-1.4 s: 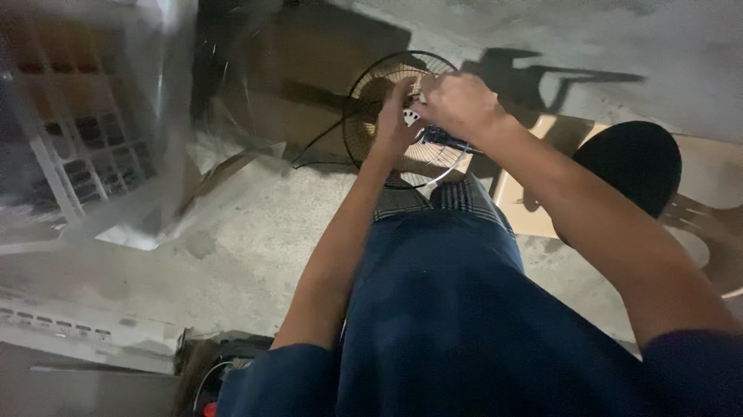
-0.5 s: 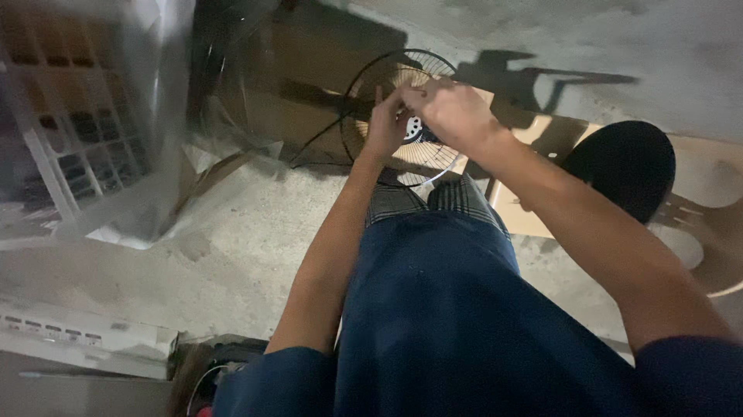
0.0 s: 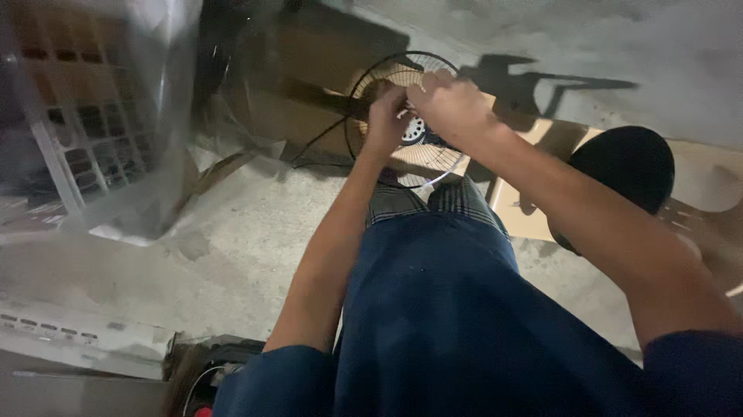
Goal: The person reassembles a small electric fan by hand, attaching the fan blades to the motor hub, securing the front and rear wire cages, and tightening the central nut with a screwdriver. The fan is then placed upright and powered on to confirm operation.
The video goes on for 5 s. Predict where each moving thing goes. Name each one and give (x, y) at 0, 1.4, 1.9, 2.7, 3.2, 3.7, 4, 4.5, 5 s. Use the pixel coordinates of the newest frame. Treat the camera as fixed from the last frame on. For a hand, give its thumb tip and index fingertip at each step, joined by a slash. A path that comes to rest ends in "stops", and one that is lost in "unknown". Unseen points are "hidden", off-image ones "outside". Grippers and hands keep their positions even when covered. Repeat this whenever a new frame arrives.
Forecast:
screwdriver with red and white handle: hidden (476, 105) (410, 265) (181, 238) (180, 200) (163, 242) (187, 303) (299, 366) (464, 342)
left hand: (417, 112)/(417, 97) (407, 149)/(381, 108) (356, 261)/(360, 253) (80, 338)/(83, 326) (140, 191)/(135, 182) (98, 252)/(94, 245) (109, 331)/(105, 322) (233, 382)/(240, 370) (404, 297)/(410, 291)
right hand: (417, 106)/(418, 94) (474, 118)/(490, 98) (423, 277)/(415, 267) (193, 255)/(203, 232) (184, 216)/(195, 192) (172, 256)/(171, 232) (198, 319)/(192, 300) (305, 382)/(301, 363) (472, 364)/(484, 351)

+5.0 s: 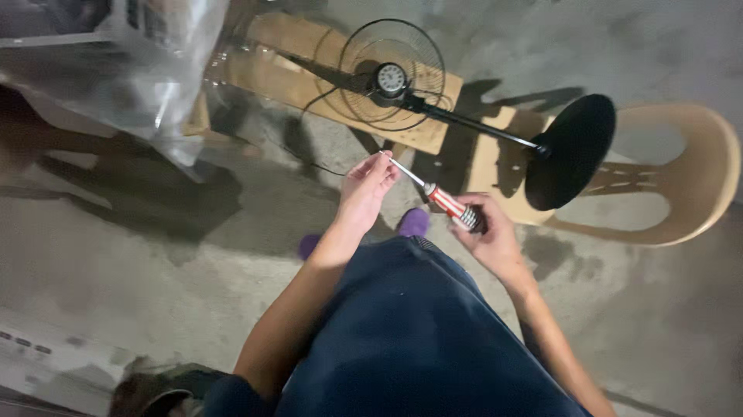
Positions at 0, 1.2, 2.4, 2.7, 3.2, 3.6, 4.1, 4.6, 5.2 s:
screwdriver with red and white handle: (439, 197) (426, 69) (387, 57) (385, 60) (385, 61) (381, 62) (377, 64) (380, 69) (383, 74)
left hand: (382, 160)/(388, 158) (369, 28)/(375, 28) (360, 126)/(351, 117) (362, 124)/(350, 117) (359, 115)/(340, 108) (393, 83)/(390, 73) (393, 78)/(385, 61) (393, 97)/(386, 87) (395, 105)/(387, 90)
right hand: (448, 227)/(458, 202) (438, 94)/(446, 68) (398, 57)/(389, 49) (399, 59)/(391, 52) (392, 60)/(388, 53) (367, 63)/(383, 46) (390, 60)/(391, 54) (378, 62)/(396, 53) (397, 71)/(405, 72)

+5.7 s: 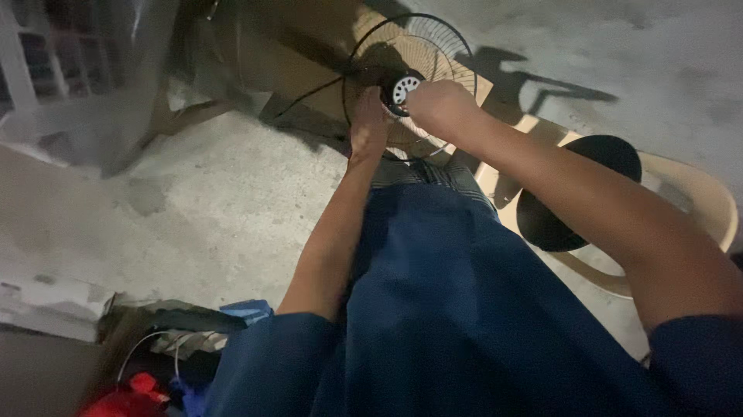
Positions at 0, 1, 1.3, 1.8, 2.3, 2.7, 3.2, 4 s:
left hand: (397, 102)/(384, 82) (399, 112)/(383, 83) (394, 120)/(382, 83) (413, 106)/(401, 88) (394, 120)/(378, 88) (405, 109)/(402, 90) (385, 110)/(383, 87) (385, 109)/(382, 85)
right hand: (418, 109)/(423, 109) (412, 118)/(421, 105) (422, 111)/(427, 111) (394, 90)/(413, 101) (410, 102)/(425, 100) (401, 106)/(412, 106) (423, 122)/(434, 118) (421, 113)/(425, 111)

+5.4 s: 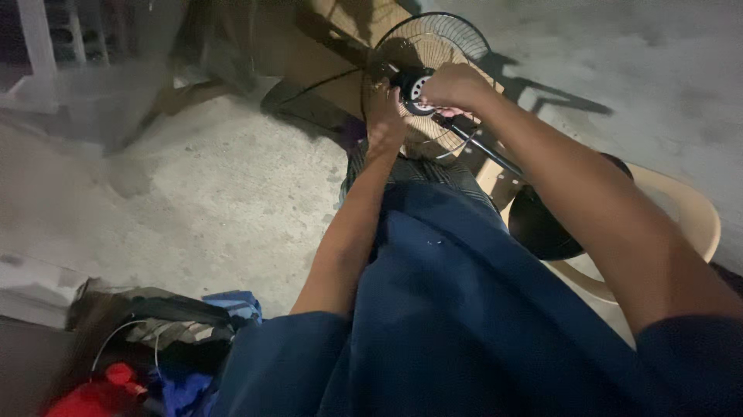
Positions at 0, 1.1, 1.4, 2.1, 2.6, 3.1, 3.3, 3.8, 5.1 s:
screwdriver with red and white handle: (439, 108) (428, 102) (427, 101) (425, 100) (369, 191) (319, 270) (254, 283) (35, 265) outside
left hand: (415, 116)/(398, 83) (399, 99)/(396, 62) (405, 99)/(397, 64) (407, 110)/(396, 62) (412, 128)/(404, 101) (267, 260)/(276, 246) (201, 301)/(213, 278) (33, 312)/(58, 299) outside
right hand: (434, 99)/(443, 110) (427, 104)/(448, 104) (431, 122)/(434, 113) (435, 105)/(444, 105) (463, 155)/(476, 167) (333, 283)/(328, 266) (264, 300)/(267, 285) (36, 284)/(42, 274) outside

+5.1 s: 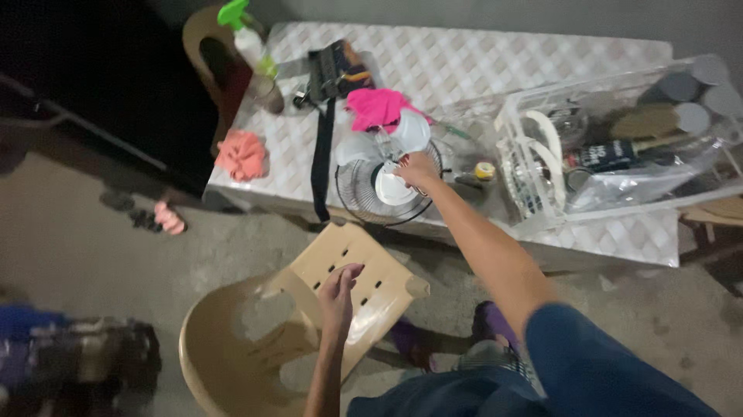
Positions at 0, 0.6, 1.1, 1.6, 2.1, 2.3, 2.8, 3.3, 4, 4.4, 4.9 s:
screwdriver with red and white handle: (402, 166) hidden hidden outside outside outside outside outside outside outside outside
white three-blade fan propeller: (389, 156) outside outside outside outside outside outside outside outside outside outside
left hand: (347, 271)/(356, 265) (708, 325)/(706, 295) outside outside outside outside outside outside outside outside outside
right hand: (393, 173)/(405, 170) outside outside outside outside outside outside outside outside outside outside

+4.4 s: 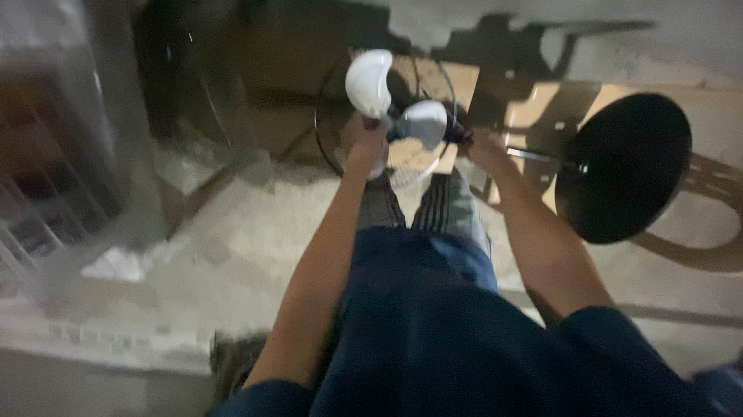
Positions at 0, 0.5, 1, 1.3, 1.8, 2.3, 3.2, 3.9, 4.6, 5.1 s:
black pedestal fan with wire cage: (401, 125) (396, 124) (477, 249) (454, 272) (430, 215) (423, 229) (421, 264) (410, 273) (413, 268) (420, 271)
screwdriver with red and white handle: (471, 147) (467, 198) (464, 246) (436, 269) (402, 226) (421, 246) (462, 288) (444, 288) (395, 293) (407, 303)
white three-blade fan propeller: (389, 119) (386, 129) (470, 332) (450, 332) (423, 268) (414, 272) (416, 272) (400, 313) (404, 293) (408, 286)
left hand: (387, 123)/(378, 118) (376, 133)/(367, 126) (461, 325)/(470, 335) (436, 334)/(420, 334) (415, 276)/(395, 257) (414, 278)/(407, 262) (399, 280)/(408, 273) (383, 317)/(395, 317) (394, 299)/(409, 269) (404, 284)/(402, 262)
right hand: (457, 146)/(468, 136) (442, 168)/(456, 165) (453, 253)/(461, 248) (426, 266)/(440, 266) (397, 221)/(404, 220) (394, 230)/(395, 222) (457, 291)/(460, 289) (437, 277)/(434, 279) (421, 283)/(414, 281) (429, 297)/(422, 286)

